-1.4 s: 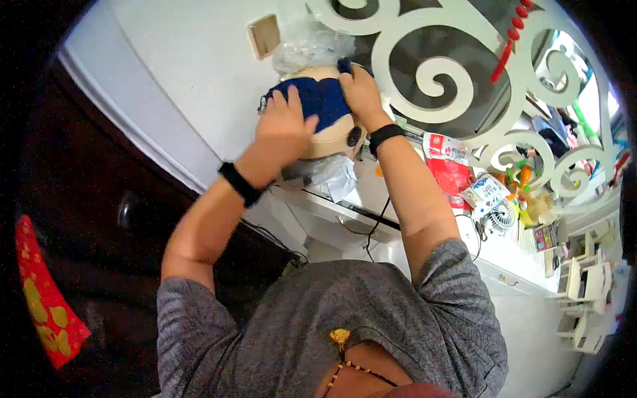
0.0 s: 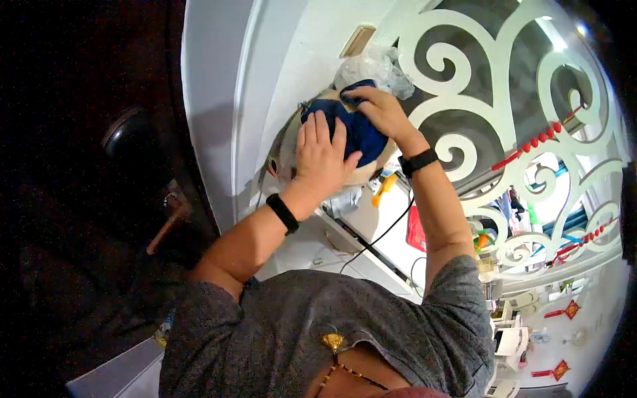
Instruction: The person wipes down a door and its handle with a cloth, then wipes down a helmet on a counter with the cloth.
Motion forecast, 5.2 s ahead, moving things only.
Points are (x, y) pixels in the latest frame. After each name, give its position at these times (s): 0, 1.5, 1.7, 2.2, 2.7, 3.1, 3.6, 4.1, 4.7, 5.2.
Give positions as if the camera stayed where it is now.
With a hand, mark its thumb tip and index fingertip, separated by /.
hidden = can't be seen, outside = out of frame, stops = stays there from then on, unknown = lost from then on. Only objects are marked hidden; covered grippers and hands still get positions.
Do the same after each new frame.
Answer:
dark blue cloth: (356, 127) (364, 122) (367, 131) (370, 126) (358, 132) (353, 136) (370, 138) (371, 140) (361, 136) (365, 118)
left hand: (355, 152)/(338, 118) (357, 145)/(338, 101) (357, 143)/(342, 104) (360, 145)/(350, 114) (356, 150)/(345, 112) (351, 146)/(341, 108) (358, 145)/(349, 114) (361, 145)/(351, 116) (342, 140)/(346, 110) (357, 109)/(355, 99)
right hand: (359, 105)/(349, 95) (379, 105)/(379, 99) (387, 128)/(396, 122) (396, 106)/(391, 109) (372, 121)/(373, 101) (365, 141)/(367, 116) (396, 134)/(398, 133) (395, 112)/(395, 111) (375, 138)/(385, 118) (373, 126)/(386, 112)

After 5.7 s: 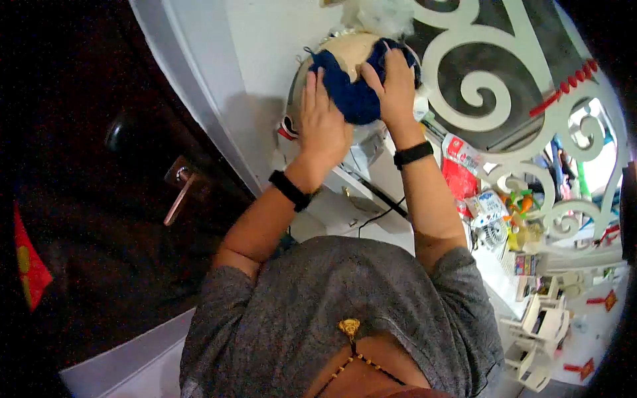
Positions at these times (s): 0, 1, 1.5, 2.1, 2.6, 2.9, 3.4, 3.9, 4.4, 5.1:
dark blue cloth: (356, 95) (347, 80) (362, 81) (353, 85) (369, 75) (377, 82) (362, 160) (341, 113) (358, 122) (365, 91)
left hand: (345, 111)/(336, 81) (332, 74)/(308, 66) (364, 88)/(346, 75) (359, 95)/(338, 72) (388, 51)/(364, 44) (385, 55)/(360, 44) (341, 132)/(331, 94) (343, 92)/(336, 77) (344, 99)/(338, 79) (344, 99)/(334, 83)
right hand: (360, 67)/(382, 48) (367, 68)/(381, 45) (371, 68)/(384, 46) (364, 74)/(377, 48) (376, 67)/(393, 49) (407, 66)/(410, 65) (413, 148)/(412, 135) (323, 140)/(344, 111) (401, 90)/(408, 87) (364, 31)/(369, 36)

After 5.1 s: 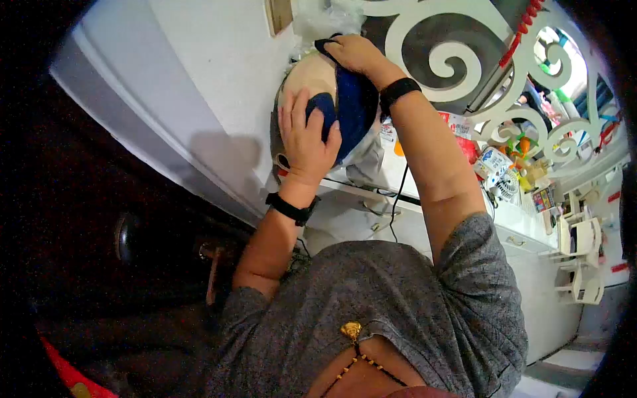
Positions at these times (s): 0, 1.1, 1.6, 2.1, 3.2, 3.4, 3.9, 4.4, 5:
dark blue cloth: (350, 107) (336, 88) (331, 95) (344, 90) (373, 87) (377, 85) (385, 97) (411, 107) (366, 188)
clear helmet visor: (282, 144) (282, 144) (282, 144) (282, 144) (312, 151) (310, 152) (306, 123) (306, 132) (304, 124)
left hand: (336, 124)/(321, 112) (330, 125)/(317, 115) (309, 83)/(295, 82) (333, 103)/(318, 98) (297, 171)/(301, 170) (289, 157)/(294, 157) (289, 115)/(293, 119) (318, 155)/(304, 139) (349, 182)/(341, 161)
right hand: (325, 47)/(330, 49) (319, 48)/(331, 49) (346, 90)/(348, 60) (341, 97)/(338, 65) (373, 63)/(366, 55) (376, 61)/(368, 53) (383, 75)/(378, 67) (415, 84)/(406, 74) (369, 184)/(373, 163)

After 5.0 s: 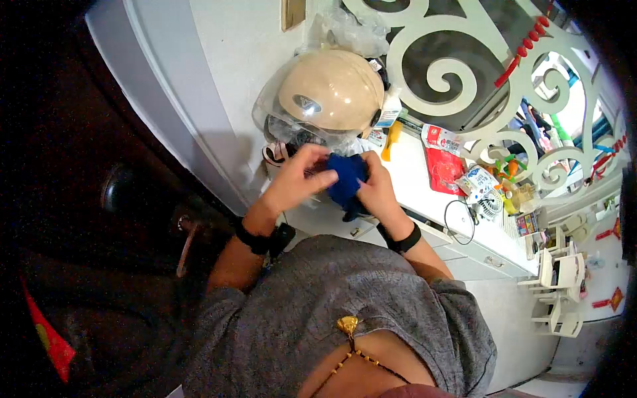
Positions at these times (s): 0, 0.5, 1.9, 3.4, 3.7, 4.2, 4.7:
dark blue cloth: (346, 181) (282, 171) (323, 100) (327, 114) (325, 122) (330, 108) (318, 149)
left hand: (330, 172)/(326, 152) (262, 151)/(281, 144) (335, 118)/(332, 97) (349, 125)/(339, 112) (333, 136)/(334, 127) (337, 128)/(335, 111) (320, 162)/(320, 148)
right hand: (350, 179)/(357, 160) (377, 112)/(379, 105) (352, 58)/(345, 52) stops

